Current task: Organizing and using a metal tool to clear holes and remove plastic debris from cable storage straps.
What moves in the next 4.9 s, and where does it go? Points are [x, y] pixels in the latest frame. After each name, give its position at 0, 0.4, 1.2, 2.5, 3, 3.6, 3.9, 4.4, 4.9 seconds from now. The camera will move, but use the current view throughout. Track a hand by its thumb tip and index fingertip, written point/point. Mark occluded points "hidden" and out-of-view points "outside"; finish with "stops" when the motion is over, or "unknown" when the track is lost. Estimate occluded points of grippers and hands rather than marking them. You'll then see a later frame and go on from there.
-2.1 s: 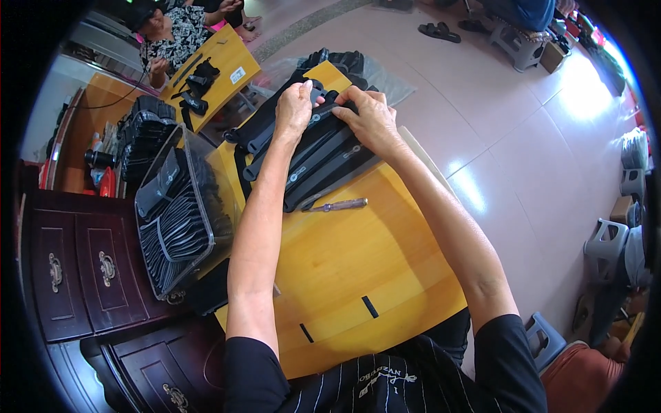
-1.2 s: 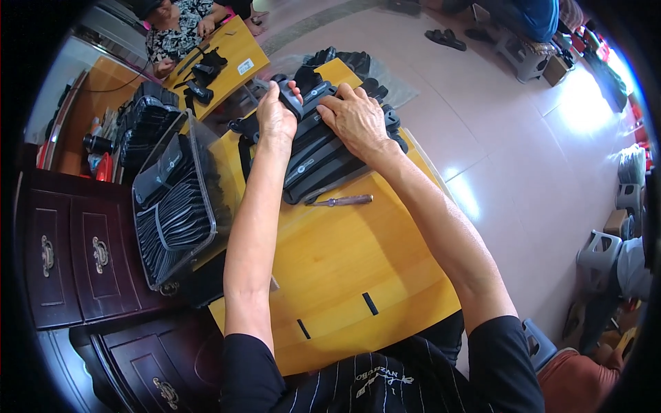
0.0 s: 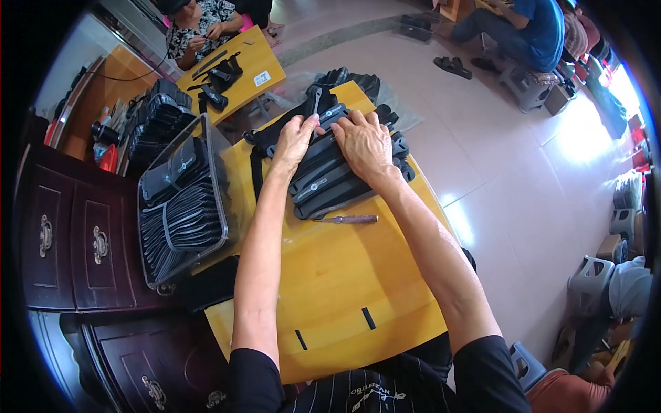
stack of gray cable straps: [314, 107] [280, 123] [272, 119] [195, 89] [206, 314] [355, 375] [363, 379] [354, 383] [295, 358]
left hand: [318, 115]/[319, 127] [276, 116]/[289, 120] [267, 111]/[279, 114] [157, 60]/[195, 55] [187, 313]/[237, 311] [352, 385]/[354, 377] [364, 381]/[355, 368] [389, 397]/[385, 375] [304, 361]/[308, 347]
right hand: [335, 128]/[342, 127] [337, 127]/[344, 125] [311, 146]/[319, 150] [306, 147]/[313, 150] [253, 201]/[244, 165] [354, 361]/[355, 361] [370, 386]/[375, 381] [412, 345]/[399, 357] [358, 303]/[362, 293]

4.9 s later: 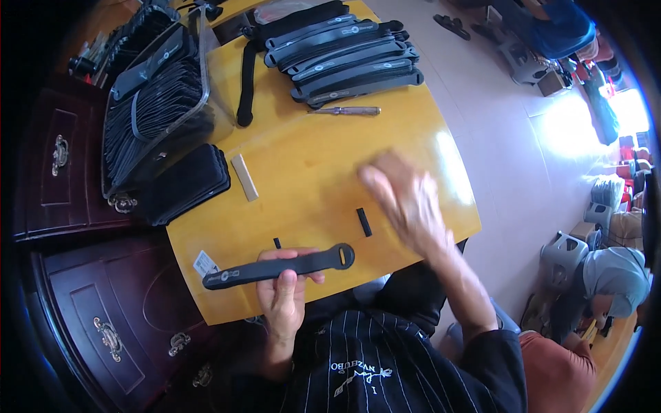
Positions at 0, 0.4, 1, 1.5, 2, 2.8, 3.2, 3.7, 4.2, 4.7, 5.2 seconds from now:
stack of gray cable straps: [279, 267] [294, 270] [352, 257] [384, 261] [356, 244] [333, 254] [331, 258] [355, 300] [368, 301] [334, 245] [331, 251]
small screwdriver with clear handle: [349, 110] [341, 116] [438, 277] [441, 295] [432, 260] [400, 261] [396, 260] [392, 257] [400, 252] [397, 263] [401, 260]
left hand: [290, 272]/[295, 253] [302, 274]/[318, 257] [391, 274]/[378, 248] [407, 274]/[400, 250] [397, 265]/[393, 241] [382, 251]/[371, 233] [381, 254]/[369, 237] [381, 254]/[379, 234] [383, 263]/[381, 239] [387, 263]/[378, 237] [395, 277]/[393, 260]
right hand: [364, 192]/[367, 184] [357, 127]/[356, 114] [412, 281]/[417, 258] [418, 290]/[434, 271] [403, 269]/[406, 249] [402, 271]/[403, 256] [400, 274]/[397, 263] [400, 266]/[392, 258] [404, 261]/[397, 255] [405, 277]/[405, 260] [409, 270]/[413, 261]

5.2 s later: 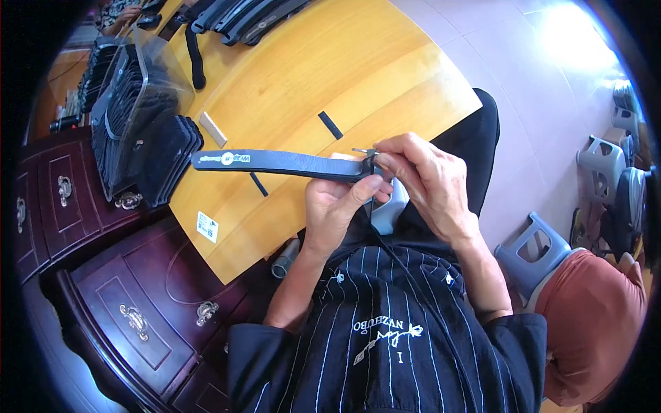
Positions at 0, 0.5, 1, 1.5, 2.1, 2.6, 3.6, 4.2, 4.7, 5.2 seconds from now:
stack of gray cable straps: [287, 165] [303, 143] [354, 153] [280, 137] [258, 139] [242, 166] [264, 179] [268, 182] [270, 191] [316, 224]
small screwdriver with clear handle: [366, 151] [391, 143] [419, 1] outside [307, 42] [301, 47] [343, 162] [352, 159] [345, 162] [339, 155]
single gray cable strap: [287, 161] [303, 140] [377, 58] outside [365, 15] [347, 22] [338, 25] stops
left hand: [373, 177]/[367, 159] [327, 157]/[362, 156] [347, 200]/[361, 229] [311, 200]/[337, 195] [270, 179]/[309, 171] [287, 183]/[297, 163] [327, 161]/[310, 141] [330, 161]/[311, 143] [331, 161]/[311, 142] [321, 156]/[300, 136]
right hand: [383, 163]/[388, 153] [363, 175]/[359, 142] [401, 6]/[400, 15] outside [313, 46]/[324, 42] [296, 53]/[313, 45] [360, 174]/[355, 159] [368, 169]/[365, 158] [359, 174]/[357, 161] [350, 166]/[344, 165]

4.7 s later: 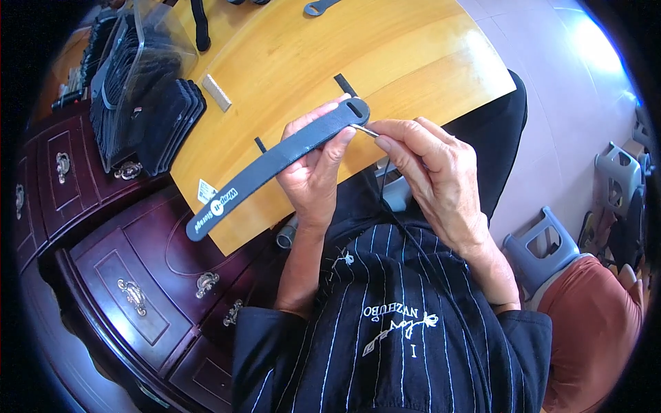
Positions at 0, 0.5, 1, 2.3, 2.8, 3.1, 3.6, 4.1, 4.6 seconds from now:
stack of gray cable straps: [277, 159] [328, 198] [342, 195] [278, 133] [316, 122] [305, 111] [374, 138] [311, 105] [275, 108]
small screwdriver with clear handle: [367, 131] [359, 122] [363, 114] [353, 117] [340, 91] [402, 111] [446, 20] outside [367, 13]
single gray cable strap: hidden hidden hidden [277, 128] [314, 116] [299, 100] [401, 66] [501, 4] outside
left hand: [349, 129]/[327, 105] [337, 122]/[315, 98] [356, 122]/[332, 105] [367, 142]/[362, 131] [375, 166]/[392, 172] [307, 129]/[345, 158] [360, 187]/[376, 232] [340, 177]/[371, 178] [280, 154]/[329, 144]
right hand: [382, 146]/[380, 131] [371, 135]/[364, 134] [374, 122]/[367, 122] [378, 126]/[373, 113] [371, 96]/[364, 84] [373, 148]/[378, 97] [416, 27]/[416, 33] [493, 6]/[500, 1] [383, 25]/[391, 14]

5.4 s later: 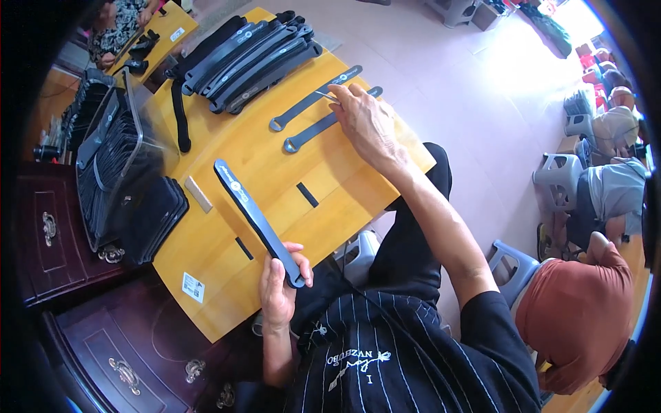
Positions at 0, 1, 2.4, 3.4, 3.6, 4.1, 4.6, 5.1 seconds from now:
stack of gray cable straps: [259, 222] [269, 213] [249, 257] [273, 284] [285, 285] [298, 280] [311, 292] [282, 325]
small screwdriver with clear handle: [328, 97] [305, 95] [313, 241] [315, 233] [314, 228] [311, 222] [314, 220] [312, 260]
left hand: [271, 261]/[296, 247] [283, 251]/[307, 241] [291, 244]/[274, 220] [302, 240]/[281, 228] [304, 232]/[285, 228] [305, 229]/[296, 223] [310, 238]/[301, 230] [306, 278]/[289, 279]
right hand: [333, 105]/[334, 90] [312, 99]/[314, 83] [329, 253]/[322, 236] [330, 244]/[325, 226] [327, 240]/[319, 224] [317, 238]/[310, 225] [327, 231]/[320, 217] [323, 262]/[312, 247]

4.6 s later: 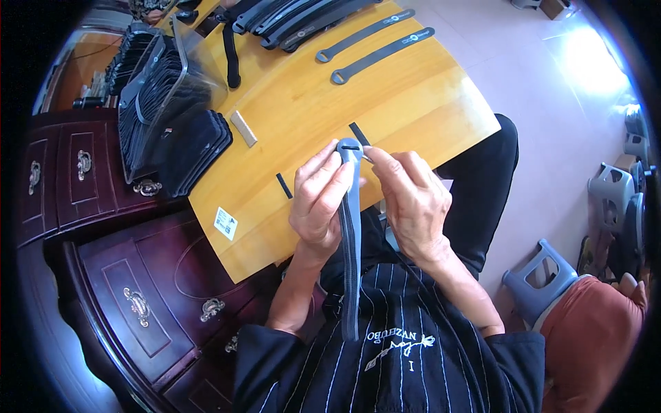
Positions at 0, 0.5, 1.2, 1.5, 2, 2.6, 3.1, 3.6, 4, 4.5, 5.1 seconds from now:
stack of gray cable straps: [350, 237] [310, 271] [298, 208] [309, 192] [289, 156] [361, 170] [319, 163] [298, 153] [288, 167] [269, 181] [280, 198]
small screwdriver with clear handle: [367, 158] [358, 201] [380, 215] [371, 184] [361, 174] [410, 138] [488, 62] [394, 82] [387, 89] [364, 182] [354, 184]
single gray cable strap: hidden hidden [297, 208] [309, 190] [286, 155] [363, 135] [493, 57] [428, 67] [408, 78] [402, 80] [402, 80]
left hand: [360, 177]/[350, 164] [347, 222]/[329, 217] [382, 233]/[365, 208] [384, 213]/[373, 198] [303, 193]/[337, 204] [340, 207]/[363, 240] [307, 208]/[349, 230] [301, 195]/[347, 191] [311, 206]/[339, 177] [312, 177]/[313, 156] [329, 183]/[321, 162]
right hand: [380, 172]/[374, 155] [370, 205]/[361, 184] [399, 225]/[390, 208] [398, 197]/[387, 179] [386, 190]/[367, 159] [382, 142]/[376, 135] [491, 70]/[493, 58] [407, 91]/[410, 81] [389, 98]/[400, 80] [376, 191]/[372, 181] [368, 195]/[367, 182]

